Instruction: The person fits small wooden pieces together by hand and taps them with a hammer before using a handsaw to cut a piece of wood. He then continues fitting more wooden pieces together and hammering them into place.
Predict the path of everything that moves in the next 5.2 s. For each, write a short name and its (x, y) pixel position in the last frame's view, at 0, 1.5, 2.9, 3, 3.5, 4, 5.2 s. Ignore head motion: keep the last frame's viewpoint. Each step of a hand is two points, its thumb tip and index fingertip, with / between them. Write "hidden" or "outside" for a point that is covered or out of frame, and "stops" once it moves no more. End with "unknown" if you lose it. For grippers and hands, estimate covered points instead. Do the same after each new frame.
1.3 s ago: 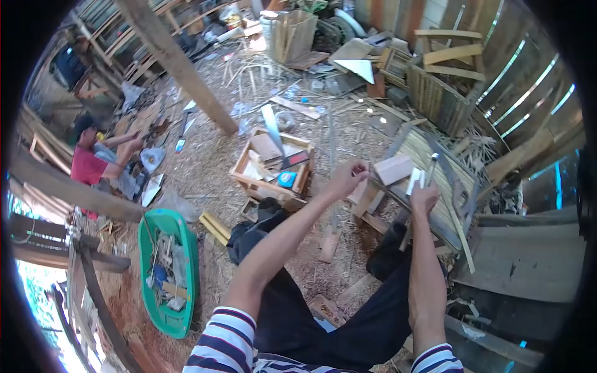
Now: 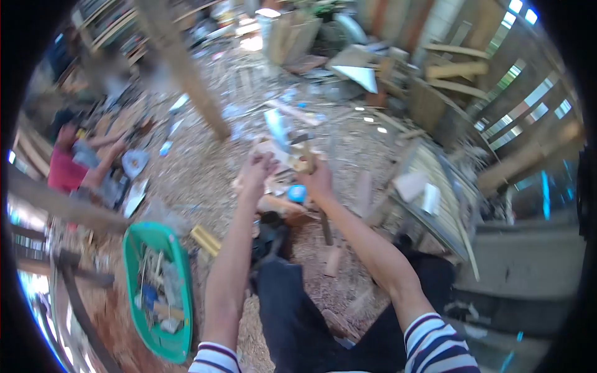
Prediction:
hammer with wooden handle: (319, 198) (462, 222) (413, 208) (412, 206) (413, 207) (411, 204) (406, 219)
small plain pale wooden piece: hidden (436, 184) (389, 167) (388, 166) (390, 168) (386, 173) (380, 180)
small pale wooden piece with dark marks: (300, 157) (462, 189) (405, 171) (405, 170) (405, 171) (401, 172) (397, 176)
left hand: (269, 153)/(268, 155) (433, 197)/(426, 196) (385, 183)/(379, 180) (385, 182)/(379, 180) (386, 183)/(380, 182) (385, 173)/(380, 172) (379, 171)/(373, 171)
right hand: (296, 173)/(302, 160) (465, 197)/(459, 193) (405, 176)/(400, 178) (405, 175)/(400, 178) (404, 176)/(403, 177) (397, 182)/(399, 177) (399, 174)/(397, 185)

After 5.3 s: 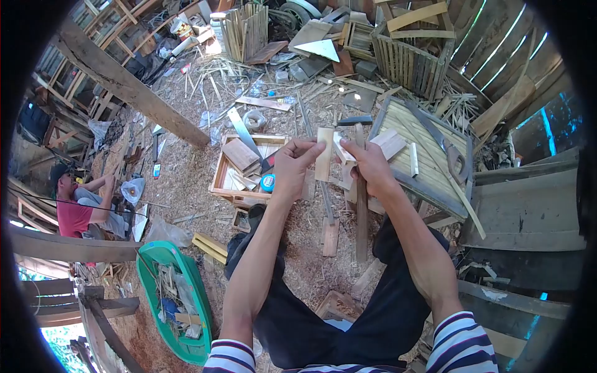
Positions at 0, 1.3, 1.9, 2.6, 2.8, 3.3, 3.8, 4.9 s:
hammer with wooden handle: (361, 186) (396, 171) (437, 172) (437, 190) (444, 183) (451, 196) (466, 191) (463, 180)
small plain pale wooden piece: (324, 154) (364, 147) (431, 126) (466, 139) (445, 132) (439, 145) (443, 135) (448, 152)
small pale wooden piece with dark marks: (342, 149) (380, 147) (440, 128) (458, 146) (454, 147) (445, 152) (449, 149) hidden
left hand: (320, 145)/(316, 146) (366, 144)/(359, 141) (429, 130)/(423, 128) (465, 152)/(461, 148) (446, 140)/(440, 138) (440, 150)/(436, 148) (442, 142)/(437, 140) (444, 160)/(441, 156)
right hand: (341, 141)/(344, 151) (374, 142)/(381, 124) (433, 134)/(433, 128) (453, 152)/(450, 149) (446, 147)/(444, 149) (443, 158)/(444, 157) (454, 153)/(453, 146) (456, 165)/(453, 158)

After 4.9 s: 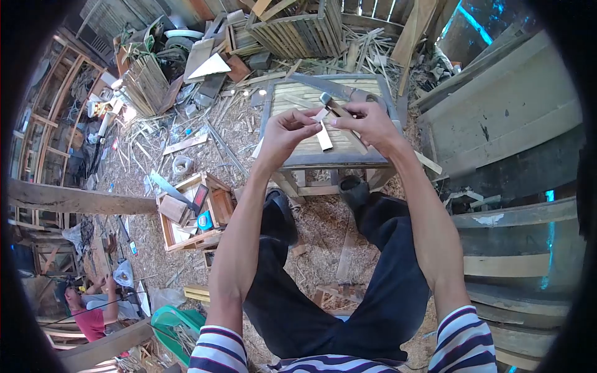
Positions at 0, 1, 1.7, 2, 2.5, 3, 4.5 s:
hammer with wooden handle: (357, 133) (331, 152) (329, 157) (315, 154) (309, 156) stops
small plain pale wooden piece: (319, 116) (277, 140) stops
small white wooden strip: (324, 137) (322, 125) (330, 124) stops
left hand: (317, 127)/(314, 124) (277, 130)/(272, 127) (269, 123)/(268, 121) (266, 125)/(264, 124) (271, 134)/(269, 132) (275, 132)/(272, 129) (278, 135)/(277, 133)
right hand: (334, 124)/(334, 116) (310, 147)/(317, 141) (304, 139)/(309, 136) (288, 143)/(292, 136) (284, 141)/(288, 137) (286, 144)/(287, 138) (288, 144)/(288, 139)

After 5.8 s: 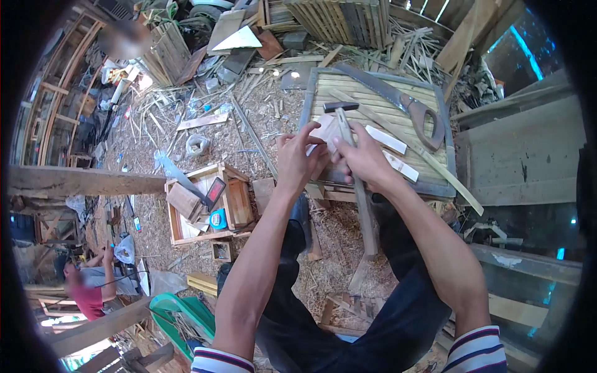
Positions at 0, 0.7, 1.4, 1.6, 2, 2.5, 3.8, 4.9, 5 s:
hammer with wooden handle: (356, 175) (368, 197) (364, 186) (364, 185) (361, 189) (360, 189) (369, 177) (365, 198) (364, 198)
left hand: (323, 146)/(319, 126) (324, 147)/(313, 117) (323, 148)/(306, 126) (322, 148)/(306, 127) (323, 148)/(307, 130) (324, 148)/(307, 131) (322, 159)/(314, 138) (323, 158)/(315, 144) (323, 157)/(316, 144)
right hand: (335, 144)/(338, 137) (357, 182)/(364, 172) (350, 173)/(358, 169) (348, 174)/(357, 169) (348, 173)/(357, 170) (349, 173)/(356, 170) (358, 166)/(364, 162) (356, 175)/(351, 187) (354, 177)/(350, 190)

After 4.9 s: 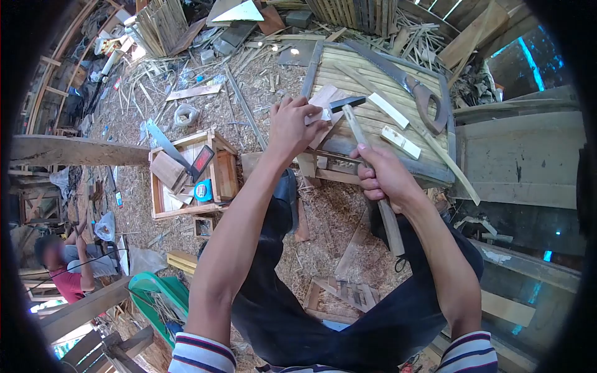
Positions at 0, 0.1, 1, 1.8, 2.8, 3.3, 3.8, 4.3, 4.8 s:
hammer with wooden handle: (371, 170) (370, 169) (364, 157) (367, 145) (366, 140) (364, 154) (369, 137) (365, 156) (368, 140)
right hand: (364, 145)/(357, 157) (361, 146)/(355, 159) (358, 152)/(368, 158) (365, 144)/(373, 147) (360, 145)/(369, 148) (358, 151)/(368, 152) (361, 143)/(370, 146) (359, 154)/(370, 155) (362, 147)/(371, 147)

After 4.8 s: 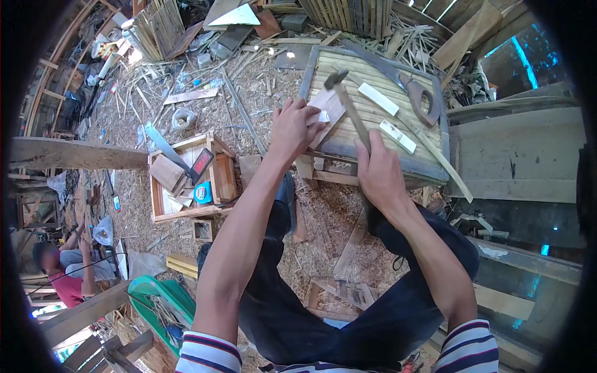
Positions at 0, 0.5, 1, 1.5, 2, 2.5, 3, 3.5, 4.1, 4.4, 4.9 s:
hammer with wooden handle: (364, 140) (359, 151) (360, 153) (366, 136) (358, 153) (360, 151) (365, 137) (358, 153) (364, 137) (363, 150) (367, 135)

